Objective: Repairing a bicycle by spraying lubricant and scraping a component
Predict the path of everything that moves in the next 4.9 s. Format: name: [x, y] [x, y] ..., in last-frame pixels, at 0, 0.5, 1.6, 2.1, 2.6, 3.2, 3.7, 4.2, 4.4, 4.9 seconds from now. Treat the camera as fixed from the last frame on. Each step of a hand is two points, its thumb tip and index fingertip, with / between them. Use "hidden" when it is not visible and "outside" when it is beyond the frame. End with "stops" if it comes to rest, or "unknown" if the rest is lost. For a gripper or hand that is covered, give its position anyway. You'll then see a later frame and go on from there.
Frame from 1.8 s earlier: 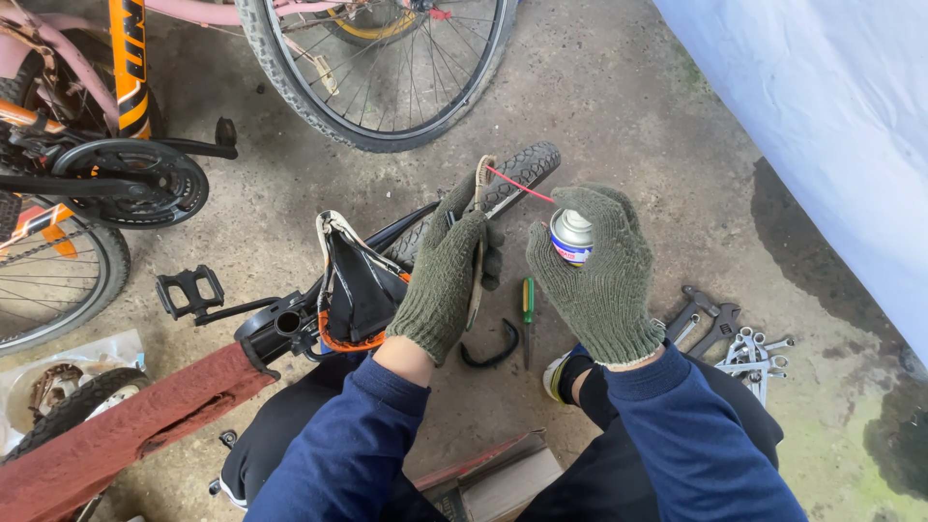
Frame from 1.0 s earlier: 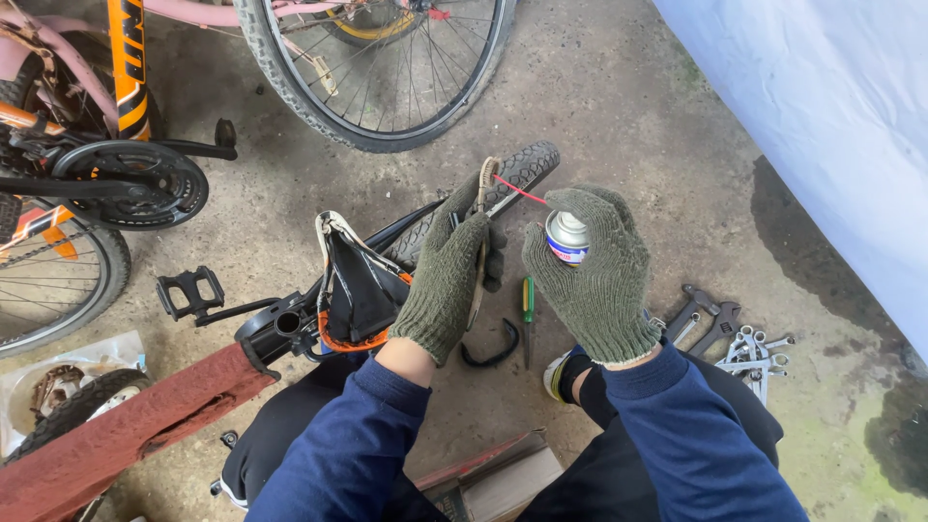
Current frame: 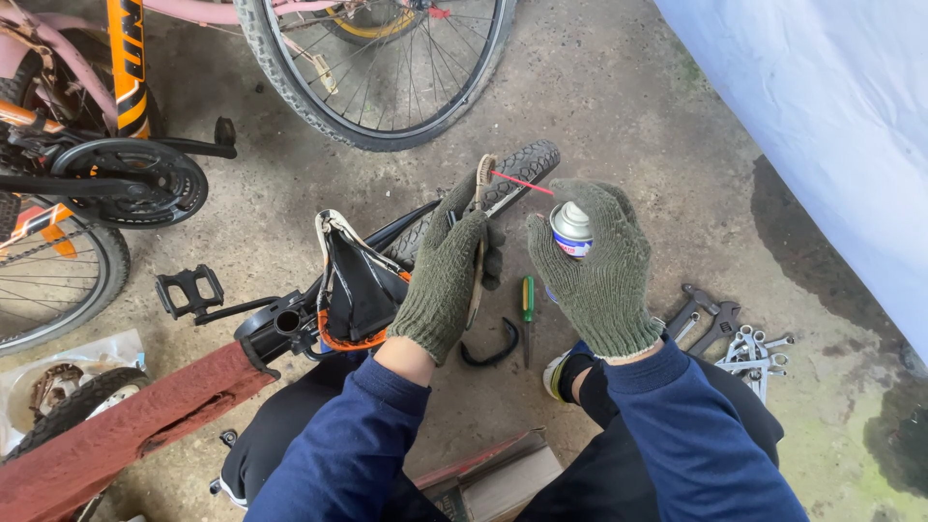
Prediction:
right hand: [524, 211]/[565, 186] [523, 220]/[558, 194] [540, 221]/[567, 184] [527, 202]/[569, 183] [536, 222]/[564, 193] [529, 204]/[583, 174] [536, 218]/[586, 194] [528, 206]/[575, 178] [529, 204]/[565, 180] [525, 206]/[562, 186]

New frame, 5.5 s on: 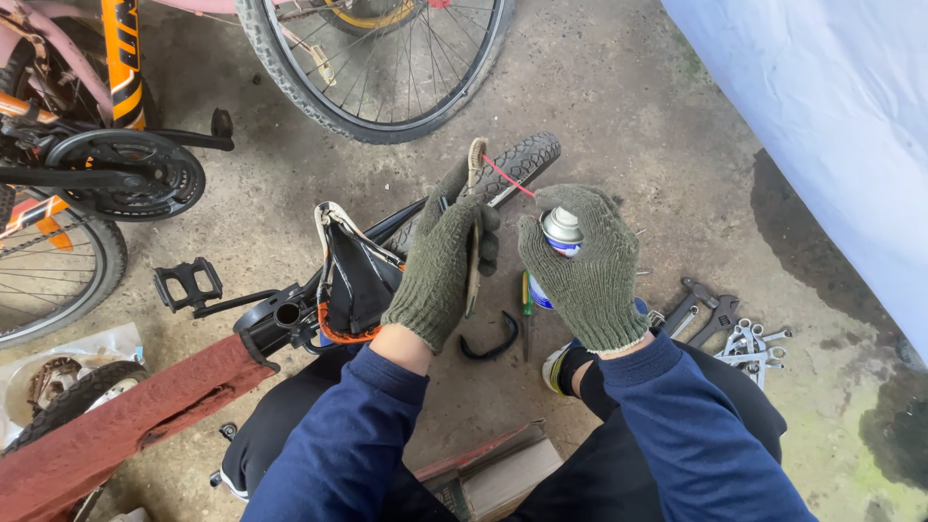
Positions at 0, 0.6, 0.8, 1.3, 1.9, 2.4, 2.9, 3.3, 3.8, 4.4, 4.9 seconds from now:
blue and white lubricant spray can with red straw: [561, 242] [569, 242] [565, 247] [555, 242] [532, 286] [521, 265] [513, 258] stops
worn white and green toothbrush: [476, 228] [476, 230] [475, 231] [434, 205] [452, 210] [451, 212] [460, 215] [463, 215] [478, 207] [484, 210] [501, 211]
small dark metal bicycle component: [444, 204] [445, 208] [445, 208] [398, 186] [419, 194] [420, 202] [429, 205] [431, 195] [462, 206] stops
left hand: [472, 203]/[468, 160] [474, 204]/[468, 165] [474, 202]/[469, 165] [426, 178]/[418, 138] [445, 187]/[439, 150] [448, 187]/[456, 157] [453, 186]/[467, 161] [437, 177]/[468, 159] [430, 172]/[476, 157] [454, 192]/[493, 188] [435, 164]/[449, 150]
right hand: [521, 223]/[543, 199] [527, 213]/[558, 193] [522, 214]/[559, 193] [568, 192]/[602, 161] [532, 274]/[570, 260] [513, 277]/[540, 245] [500, 276]/[527, 241] [503, 283]/[536, 239] [534, 174]/[573, 142] [465, 266]/[487, 198] [492, 252]/[491, 225]

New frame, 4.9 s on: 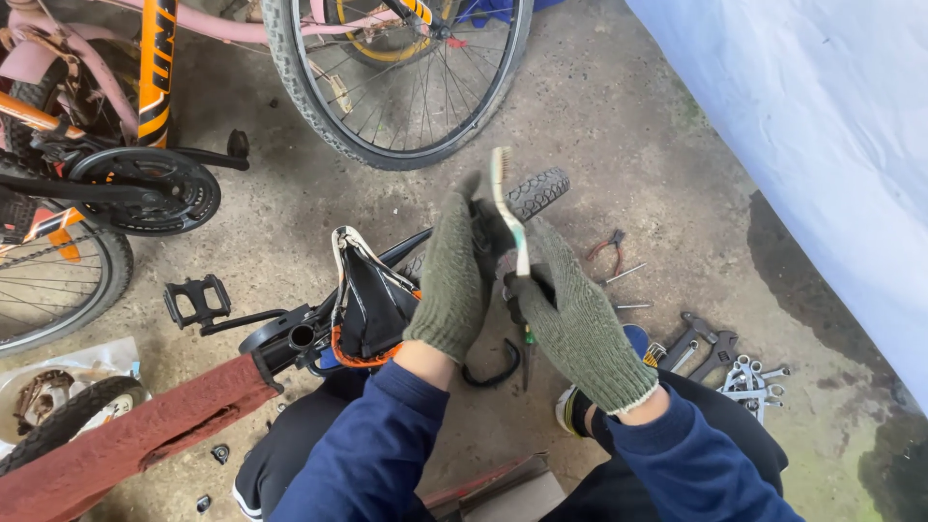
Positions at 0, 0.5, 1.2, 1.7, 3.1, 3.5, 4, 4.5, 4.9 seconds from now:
worn white and green toothbrush: [519, 242] [509, 255] [492, 266] [484, 271] [480, 267] [506, 249] [505, 250] [503, 251] [510, 247]
small dark metal bicycle component: [483, 232] [461, 212] [447, 210] [447, 210] [447, 219] [481, 216] [478, 203] [469, 202] [481, 205]
left hand: [457, 195]/[469, 181] [426, 185]/[462, 161] [421, 175]/[444, 158] [421, 166]/[452, 155] [419, 201]/[439, 162] [475, 201]/[449, 158] [478, 199]/[456, 167] [471, 192]/[442, 159] [490, 205]/[469, 175]
right hand: [510, 281]/[509, 254] [529, 305]/[517, 273] [508, 319]/[496, 295] [490, 310]/[491, 287] [496, 328]/[480, 300] [515, 301]/[502, 273] [503, 299]/[505, 269] [494, 296]/[489, 269] [513, 287]/[507, 254]

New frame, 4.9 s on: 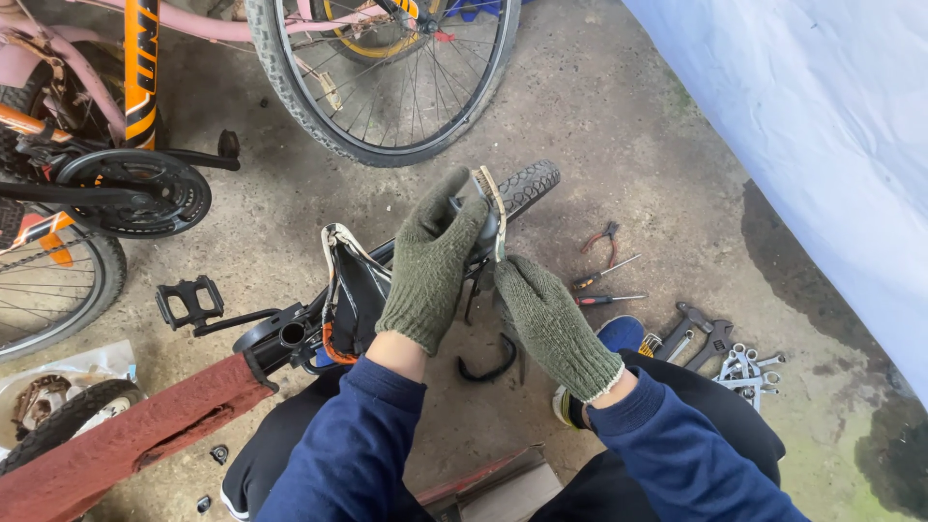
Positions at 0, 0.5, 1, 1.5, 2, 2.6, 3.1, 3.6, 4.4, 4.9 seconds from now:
small dark metal bicycle component: [468, 203] [465, 206] [479, 203] [467, 194] [466, 187] [441, 174] [445, 177] stops
left hand: [477, 203]/[457, 173] [472, 203]/[459, 173] [473, 208]/[475, 184] [466, 202]/[465, 190] [457, 199]/[465, 186] [451, 191]/[450, 171] [452, 198]/[447, 184] [455, 198]/[452, 180] [431, 192]/[435, 178] [441, 191]/[441, 179]
right hand: [503, 285]/[498, 252] [504, 303]/[492, 272] [497, 295]/[493, 268] [490, 283]/[490, 269] [491, 278]/[495, 259] [505, 300]/[494, 271] [498, 296]/[489, 273] [491, 264]/[489, 254] [489, 282]/[488, 271] [488, 273]/[490, 261]

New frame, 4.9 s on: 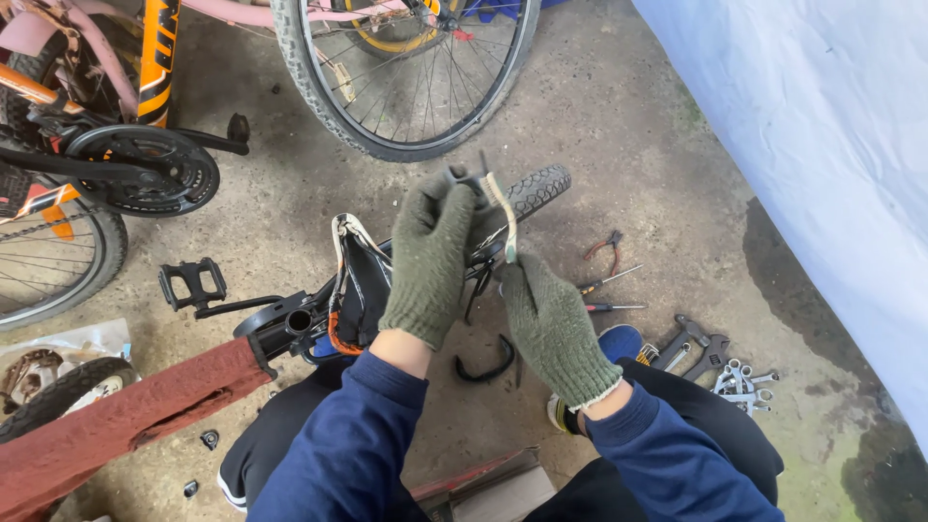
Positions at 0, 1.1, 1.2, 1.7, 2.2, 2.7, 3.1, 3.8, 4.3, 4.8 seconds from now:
worn white and green toothbrush: [512, 246] [521, 240] [519, 240] [512, 250] [511, 249] [516, 241] [506, 249] [512, 248] [512, 248] [495, 259]
small dark metal bicycle component: [468, 178] [458, 179] [460, 179] [472, 183] [484, 200] [496, 209] [470, 193] [497, 207] [501, 207] [461, 193]
left hand: [461, 189]/[461, 177] [437, 180]/[440, 149] [444, 180]/[449, 145] [455, 181]/[462, 155] [474, 192]/[478, 172] [484, 201]/[487, 182] [451, 187]/[462, 165] [478, 201]/[486, 180] [485, 199]/[487, 178] [451, 198]/[451, 177]
right hand: [501, 273]/[503, 262] [514, 267]/[515, 245] [511, 266]/[510, 245] [523, 298]/[509, 268] [511, 275]/[510, 260] [514, 273]/[514, 252] [506, 279]/[507, 261] [506, 290]/[508, 261] [507, 290]/[506, 263] [490, 282]/[492, 264]

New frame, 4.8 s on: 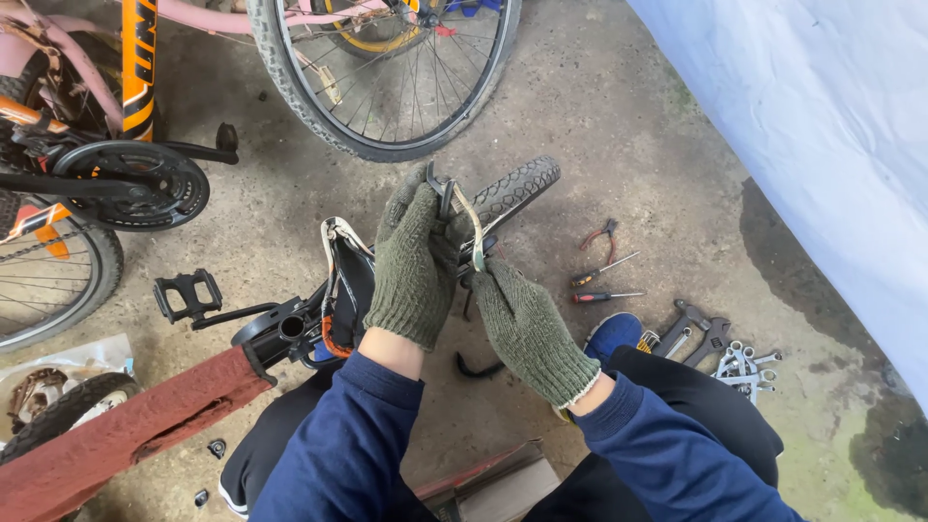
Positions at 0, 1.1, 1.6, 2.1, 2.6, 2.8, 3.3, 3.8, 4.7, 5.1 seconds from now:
worn white and green toothbrush: [478, 254] [490, 248] [499, 237] [501, 236] [493, 242] [487, 248] [492, 244] [493, 240] [478, 248] [483, 246]
small dark metal bicycle component: [439, 190] [473, 213] [479, 208] [472, 199] [460, 189] [437, 181] [452, 186] [459, 190] [416, 181] [437, 180]
left hand: [429, 195]/[429, 174] [472, 207]/[471, 184] [466, 205]/[472, 189] [493, 205]/[483, 162] [470, 199]/[467, 166] [445, 184]/[439, 154] [466, 183]/[465, 161] [464, 202]/[466, 181] [424, 181]/[421, 159] [457, 190]/[445, 160]
right hand: [474, 277]/[476, 259] [490, 276]/[488, 261] [491, 283]/[500, 258] [503, 280]/[494, 264] [492, 272]/[490, 264] [486, 275]/[484, 265] [490, 261]/[485, 248] [489, 264]/[487, 252] [482, 279]/[483, 262] [482, 271]/[483, 266]

